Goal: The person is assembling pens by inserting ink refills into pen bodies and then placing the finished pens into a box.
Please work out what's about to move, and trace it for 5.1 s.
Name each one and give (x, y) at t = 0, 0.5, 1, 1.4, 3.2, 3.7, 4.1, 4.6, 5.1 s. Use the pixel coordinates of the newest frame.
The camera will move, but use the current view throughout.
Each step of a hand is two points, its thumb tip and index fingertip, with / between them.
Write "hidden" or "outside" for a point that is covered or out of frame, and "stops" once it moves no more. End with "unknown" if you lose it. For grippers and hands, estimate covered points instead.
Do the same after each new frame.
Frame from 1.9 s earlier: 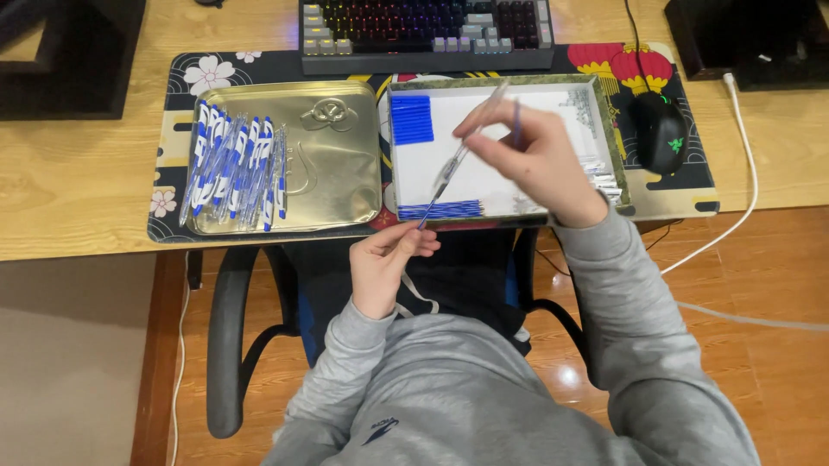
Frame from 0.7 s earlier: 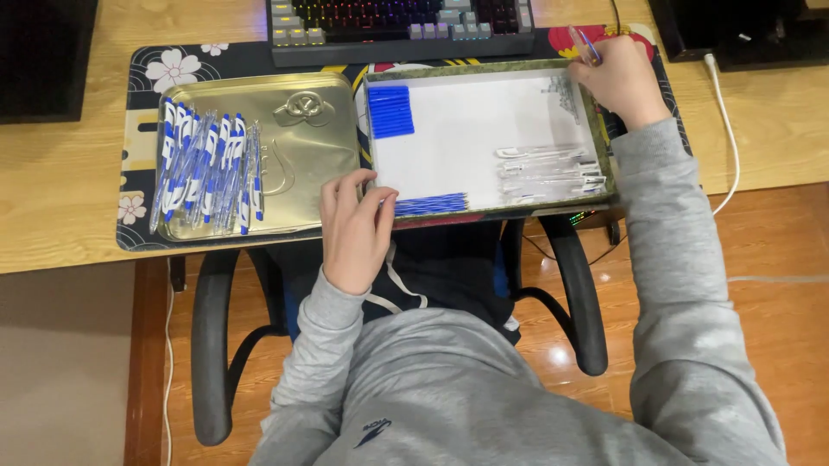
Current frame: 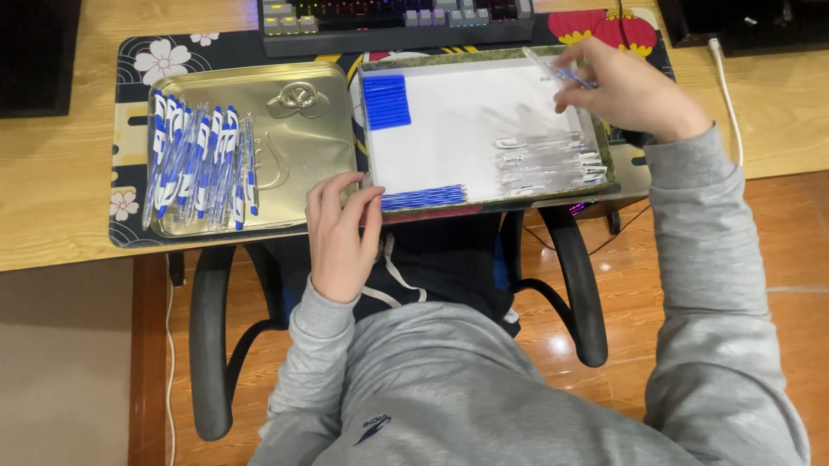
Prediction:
clear pen barrel: (549, 73) (542, 146) hidden hidden hidden hidden hidden hidden hidden
short blue plastic pen rod: (579, 80) (556, 112) (633, 72) (637, 85) hidden hidden hidden outside outside
left hand: (375, 200)/(380, 189) (345, 197)/(350, 186) (326, 203)/(349, 184) (324, 208)/(350, 187) (319, 26)/outside unknown
right hand: (561, 96)/(561, 64) (546, 151)/(547, 140) (635, 66)/(637, 48) (626, 97)/(639, 70) unknown

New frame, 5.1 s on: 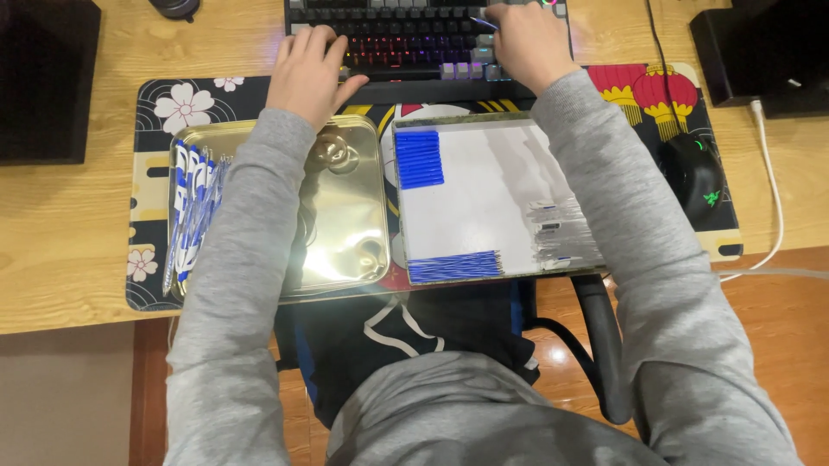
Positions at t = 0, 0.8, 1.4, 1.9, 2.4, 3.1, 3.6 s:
short blue plastic pen rod: (484, 23) (428, 61) (418, 56) (391, 63) (420, 57) (474, 28) (488, 27)
left hand: (364, 77)/(341, 41) (368, 78)/(347, 42) (384, 76)/(349, 49) (379, 78)/(354, 34) (375, 77)/(348, 44) (365, 78)/(346, 48) (352, 79)/(337, 51)
right hand: (507, 29)/(489, 15) (444, 61)/(419, 56) (433, 56)/(408, 49) (410, 61)/(382, 53) (435, 57)/(411, 53) (496, 36)/(492, 16) (504, 33)/(500, 17)

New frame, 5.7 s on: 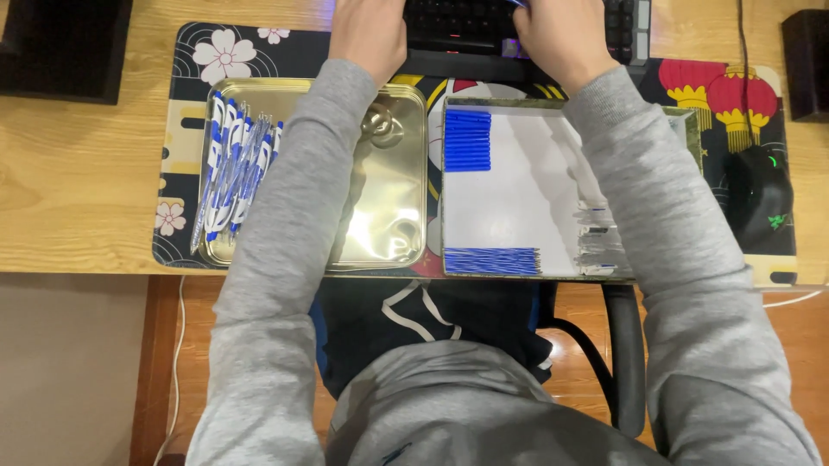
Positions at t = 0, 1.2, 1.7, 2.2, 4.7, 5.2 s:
short blue plastic pen rod: (518, 4) outside (474, 10) (544, 5) hidden (476, 24)
left hand: (385, 17)/(401, 8) (385, 28)/outside (412, 11)/outside (408, 17)/(408, 1) (407, 20)/(410, 10) unknown
right hand: (533, 9)/(540, 10) (488, 11)/outside (492, 14)/outside (557, 21)/(529, 4) unknown

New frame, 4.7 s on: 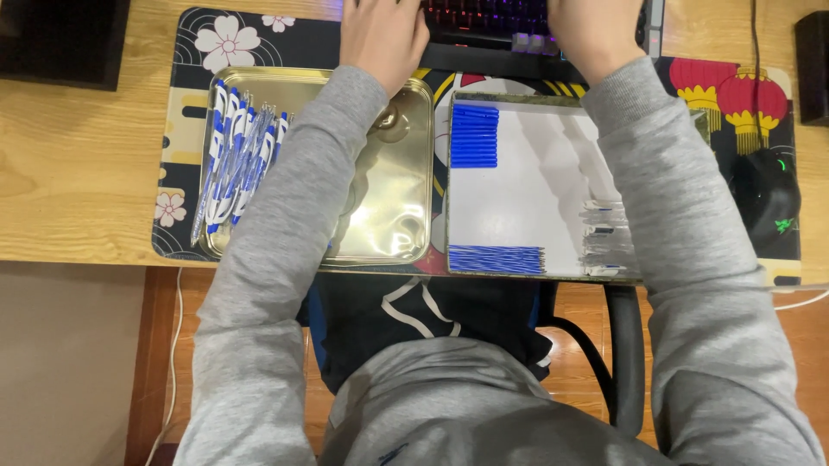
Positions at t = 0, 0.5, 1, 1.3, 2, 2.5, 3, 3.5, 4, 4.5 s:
short blue plastic pen rod: hidden (487, 18) (480, 11) (492, 11) (500, 9) (506, 8) (477, 2) (530, 1) outside outside

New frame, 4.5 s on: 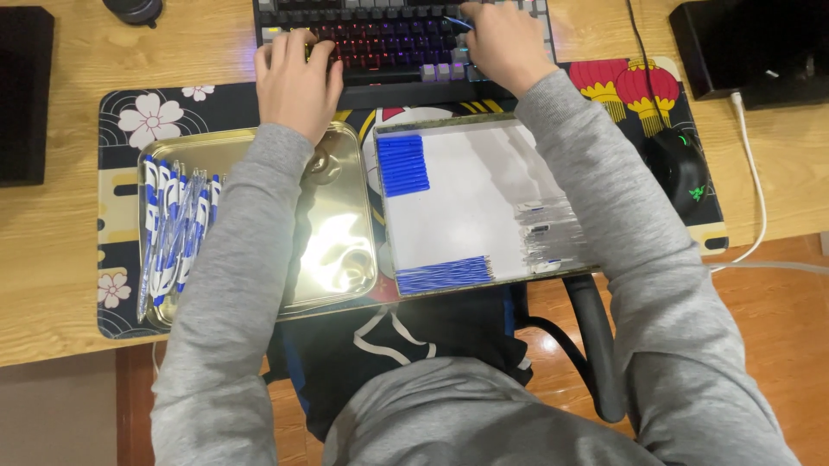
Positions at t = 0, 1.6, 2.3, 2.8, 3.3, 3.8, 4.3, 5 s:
short blue plastic pen rod: (459, 22) (429, 48) (393, 60) (419, 45) (442, 31) (465, 17) (467, 17) (432, 35)
right hand: (479, 32)/(467, 15) (449, 54)/(419, 35) (406, 62)/(383, 54) unknown

